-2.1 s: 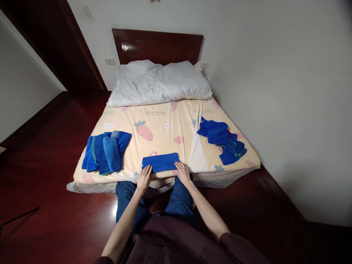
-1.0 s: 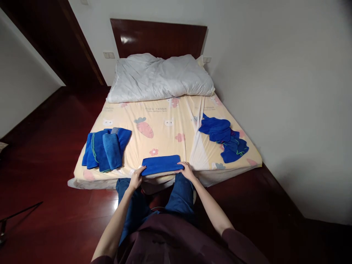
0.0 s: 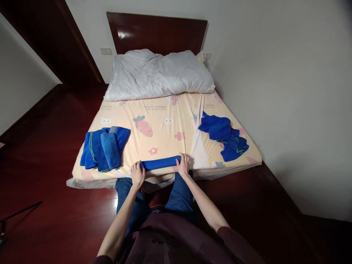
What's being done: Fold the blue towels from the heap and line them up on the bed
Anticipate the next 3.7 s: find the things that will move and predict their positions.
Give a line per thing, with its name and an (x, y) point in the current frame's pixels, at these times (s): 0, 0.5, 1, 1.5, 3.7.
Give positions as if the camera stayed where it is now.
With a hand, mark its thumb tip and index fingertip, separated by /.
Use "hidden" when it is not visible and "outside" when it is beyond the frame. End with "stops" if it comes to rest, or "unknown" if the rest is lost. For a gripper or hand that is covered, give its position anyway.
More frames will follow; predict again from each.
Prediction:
blue towel: (161, 164) (161, 162) (161, 162) (162, 163) (124, 135)
left hand: (144, 166)/(143, 160) (157, 167)/(156, 159) (149, 173)/(148, 173) unknown
right hand: (176, 159)/(178, 153) (163, 165)/(161, 158) (180, 161)/(174, 157) (180, 163)/(174, 159) unknown

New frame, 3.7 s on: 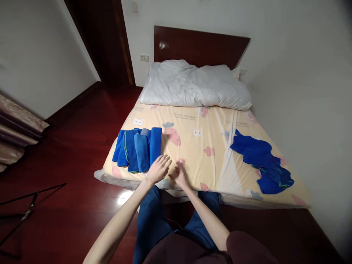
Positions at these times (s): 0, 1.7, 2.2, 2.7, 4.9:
blue towel with white tag: (252, 150) (252, 150) (232, 161) (206, 176) (183, 208)

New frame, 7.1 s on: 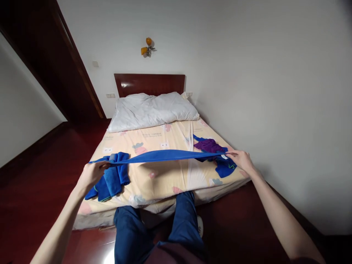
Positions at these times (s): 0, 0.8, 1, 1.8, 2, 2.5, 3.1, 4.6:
blue towel with white tag: (159, 155) (170, 157) (168, 143) (171, 166) (172, 168) (170, 168) stops
left hand: (107, 164)/(109, 164) (125, 146)/(126, 147) (123, 141)/(125, 139) (132, 189)/(136, 186) (134, 195)/(137, 190) (143, 183)/(143, 179) (148, 162)/(143, 158) (151, 160)/(147, 155)
right hand: (226, 154)/(225, 154) (214, 139)/(213, 139) (214, 136)/(212, 135) (212, 174)/(210, 175) (214, 177)/(212, 179) (204, 171)/(201, 168) (189, 157)/(191, 153) (196, 156)/(197, 151)

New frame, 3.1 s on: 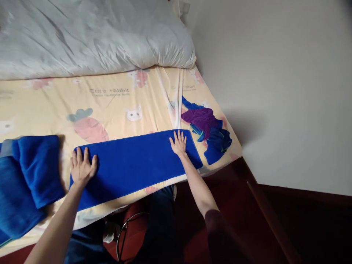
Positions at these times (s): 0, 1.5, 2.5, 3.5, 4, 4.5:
blue towel with white tag: (134, 165) (136, 163) (140, 161) (144, 169) (144, 169) (143, 166)
left hand: (96, 157)/(86, 149) (102, 152)/(94, 143) (97, 195)/(87, 183) outside outside/(115, 256) (137, 143)/(140, 138)
right hand: (170, 139)/(173, 131) (180, 136)/(182, 128) (190, 162)/(192, 153) (151, 214)/(151, 199) (145, 205)/(147, 188) (145, 204)/(146, 187)

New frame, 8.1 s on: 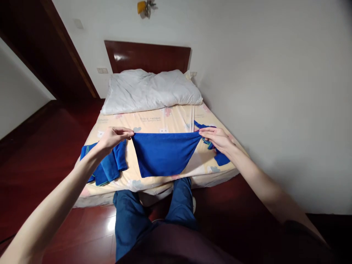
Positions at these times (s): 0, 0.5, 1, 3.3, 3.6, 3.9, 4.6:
blue towel with white tag: (164, 153) (160, 123) (159, 152) (159, 157) (160, 157) (159, 152) (160, 149)
left hand: (135, 135)/(133, 133) (138, 113)/(136, 112) (143, 168)/(142, 168) (144, 139)/(144, 140) (144, 140)/(144, 141) (149, 137)/(149, 135) (158, 150)/(157, 144)
right hand: (199, 133)/(199, 130) (183, 113)/(186, 112) (177, 161)/(179, 163) (170, 138)/(170, 140) (169, 138)/(169, 139) (167, 136)/(167, 133) (163, 147)/(163, 141)

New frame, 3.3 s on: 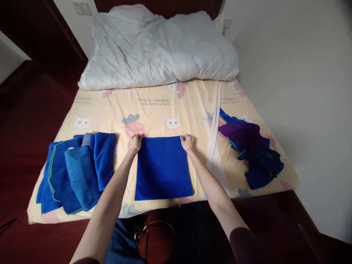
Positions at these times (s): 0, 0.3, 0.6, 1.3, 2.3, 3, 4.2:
blue towel with white tag: (163, 167) (163, 167) (163, 163) (165, 160) (164, 172) (164, 175) (165, 183)
left hand: (141, 137)/(141, 137) (142, 138)/(142, 139) (149, 136)/(148, 132) (161, 159)/(160, 147) (143, 234)/(147, 216) (138, 207)/(138, 196) (140, 218)/(141, 202)
right hand: (181, 137)/(180, 138) (179, 135)/(179, 136) (176, 134)/(176, 129) (169, 155)/(170, 144) (183, 225)/(179, 212) (193, 202)/(192, 190) (195, 201)/(187, 194)

